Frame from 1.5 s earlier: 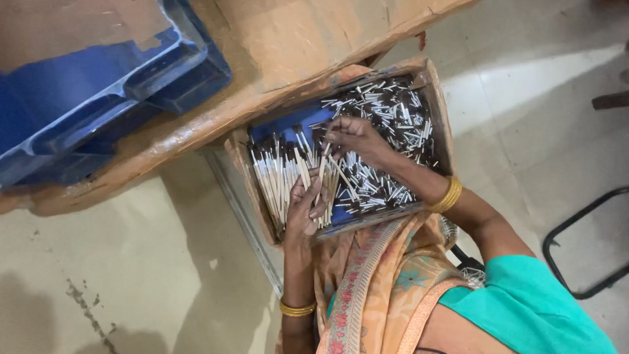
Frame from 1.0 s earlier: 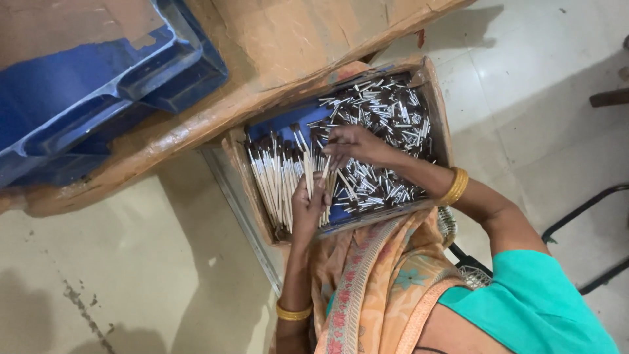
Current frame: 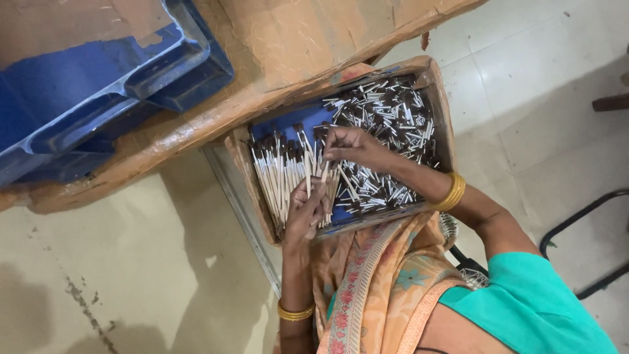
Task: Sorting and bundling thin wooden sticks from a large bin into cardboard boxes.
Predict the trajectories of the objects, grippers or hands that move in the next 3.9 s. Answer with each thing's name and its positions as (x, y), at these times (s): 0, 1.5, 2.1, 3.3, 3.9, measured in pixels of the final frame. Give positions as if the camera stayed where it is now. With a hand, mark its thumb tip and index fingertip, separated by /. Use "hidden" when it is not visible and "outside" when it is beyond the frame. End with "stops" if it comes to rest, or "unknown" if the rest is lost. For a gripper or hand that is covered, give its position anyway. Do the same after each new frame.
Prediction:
bunch of paintbrushes with wooden handles: (282, 175) (282, 175) (293, 170) (318, 191) (302, 171)
left hand: (322, 186)/(328, 184) (314, 193)/(321, 186) (303, 191)/(280, 175) (317, 179)/(305, 162) (308, 182)/(300, 173)
right hand: (328, 153)/(329, 154) (324, 152)/(320, 155) (337, 174)/(335, 162) (303, 180)/(303, 172) (310, 178)/(330, 155)

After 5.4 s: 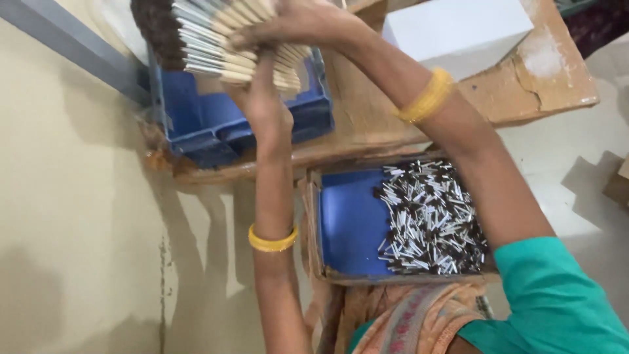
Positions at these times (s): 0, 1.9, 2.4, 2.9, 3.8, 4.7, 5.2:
bunch of paintbrushes with wooden handles: (221, 37) (260, 72) stops
bundle of bare wooden sticks: hidden outside outside outside (352, 139) (357, 221) (356, 224)
left hand: (276, 52)/(257, 35) (326, 209)/(296, 189) (327, 210)/(300, 192) (325, 191)/(312, 175) (381, 161)/(364, 136) (370, 232)/(367, 217) (367, 232)/(364, 219)
right hand: (240, 52)/(246, 26) outside unknown

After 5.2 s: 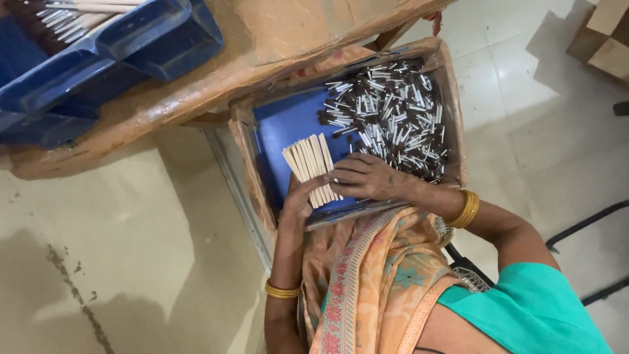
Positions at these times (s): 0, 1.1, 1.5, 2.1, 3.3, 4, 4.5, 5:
left hand: (327, 177)/(322, 161) (339, 176)/(332, 158) (339, 176)/(333, 159) (331, 174)/(326, 162) (326, 173)/(319, 157) (323, 172)/(323, 164) (327, 174)/(321, 162) (327, 176)/(321, 163)
right hand: (345, 186)/(333, 184) (344, 162)/(342, 161) (351, 151)/(349, 154) (353, 184)/(333, 181) (334, 175)/(335, 174) (345, 186)/(325, 182) (347, 186)/(330, 183) (348, 184)/(334, 182)

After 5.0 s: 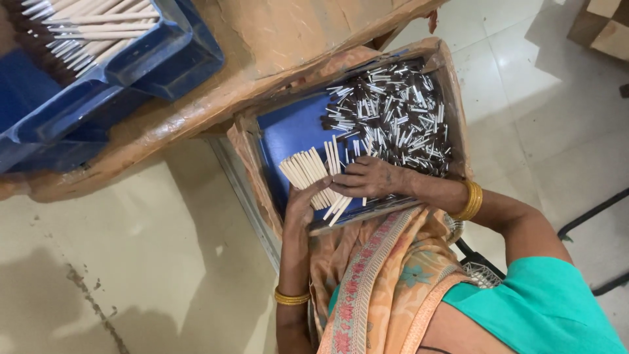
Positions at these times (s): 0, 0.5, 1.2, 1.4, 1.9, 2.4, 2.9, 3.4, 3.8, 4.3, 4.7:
bundle of bare wooden sticks: (313, 177) (327, 176) (333, 184) (331, 184) (332, 184) (334, 186) (332, 188) (328, 192) (329, 192) (337, 185) (340, 185)
left hand: (327, 180)/(321, 167) (342, 181)/(335, 166) (344, 189)/(340, 173) (345, 188)/(342, 175) (349, 189)/(342, 175) (343, 186)/(341, 175) (342, 185)/(332, 176) (334, 192)/(333, 172) (335, 195)/(336, 176) (346, 192)/(340, 171) (347, 195)/(345, 179)
right hand: (348, 187)/(334, 186) (340, 174)/(339, 169) (354, 177)/(353, 166) (340, 180)/(342, 176) (345, 178)/(347, 175) (354, 177)/(367, 162) (375, 193)/(342, 196) (361, 194)/(339, 193) (363, 191)/(344, 196) (348, 182)/(347, 172) (355, 181)/(352, 172)

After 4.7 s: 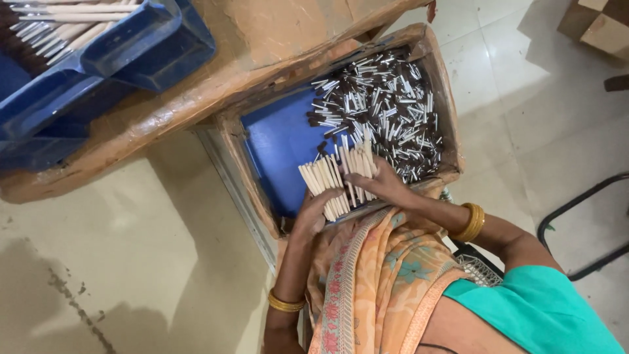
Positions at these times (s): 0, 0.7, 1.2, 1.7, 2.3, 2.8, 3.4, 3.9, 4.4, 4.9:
bundle of bare wooden sticks: (334, 182) (329, 191) (330, 186) (336, 183) (338, 195) (344, 172) (336, 199) (327, 170) (325, 168) (351, 169)
left hand: (341, 192)/(339, 175) (329, 201)/(331, 182) (339, 199)/(335, 166) (336, 194)/(335, 171) (336, 201)/(336, 167) (335, 194)/(335, 168) (328, 197)/(333, 166) (331, 187)/(328, 169) (332, 186)/(329, 164) (327, 178)/(326, 157)
right hand: (350, 178)/(346, 168) (362, 194)/(338, 197) (349, 187)/(343, 168) (350, 177)/(341, 163) (346, 198)/(348, 178) (354, 171)/(348, 152) (345, 191)/(334, 186) (326, 183)/(333, 162) (329, 177)/(334, 145) (348, 180)/(349, 159)

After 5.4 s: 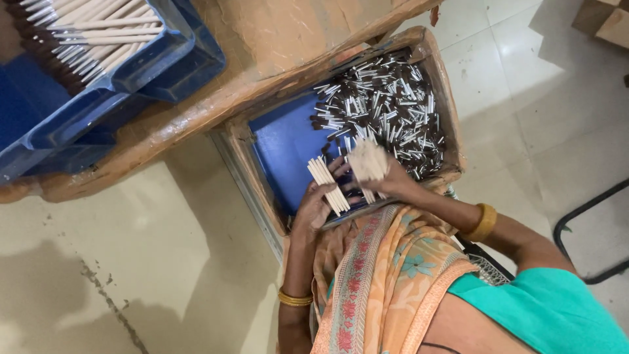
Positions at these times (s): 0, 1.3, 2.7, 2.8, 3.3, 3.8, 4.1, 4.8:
bundle of bare wooden sticks: (359, 169) (347, 172) (353, 185) (342, 146) (291, 21) (282, 10) outside (290, 21)
left hand: (337, 185)/(340, 161) (342, 188)/(343, 172) (314, 144)/(342, 132) (292, 128)/(316, 102) (311, 42)/outside (306, 74)/(238, 40) (304, 95)/(286, 72) (300, 65)/outside
right hand: (361, 182)/(362, 154) (342, 182)/(345, 166) (340, 170)/(332, 167) (328, 146)/(324, 129) (289, 65)/(265, 2) (277, 58)/outside (267, 46)/outside (283, 62)/(275, 6)

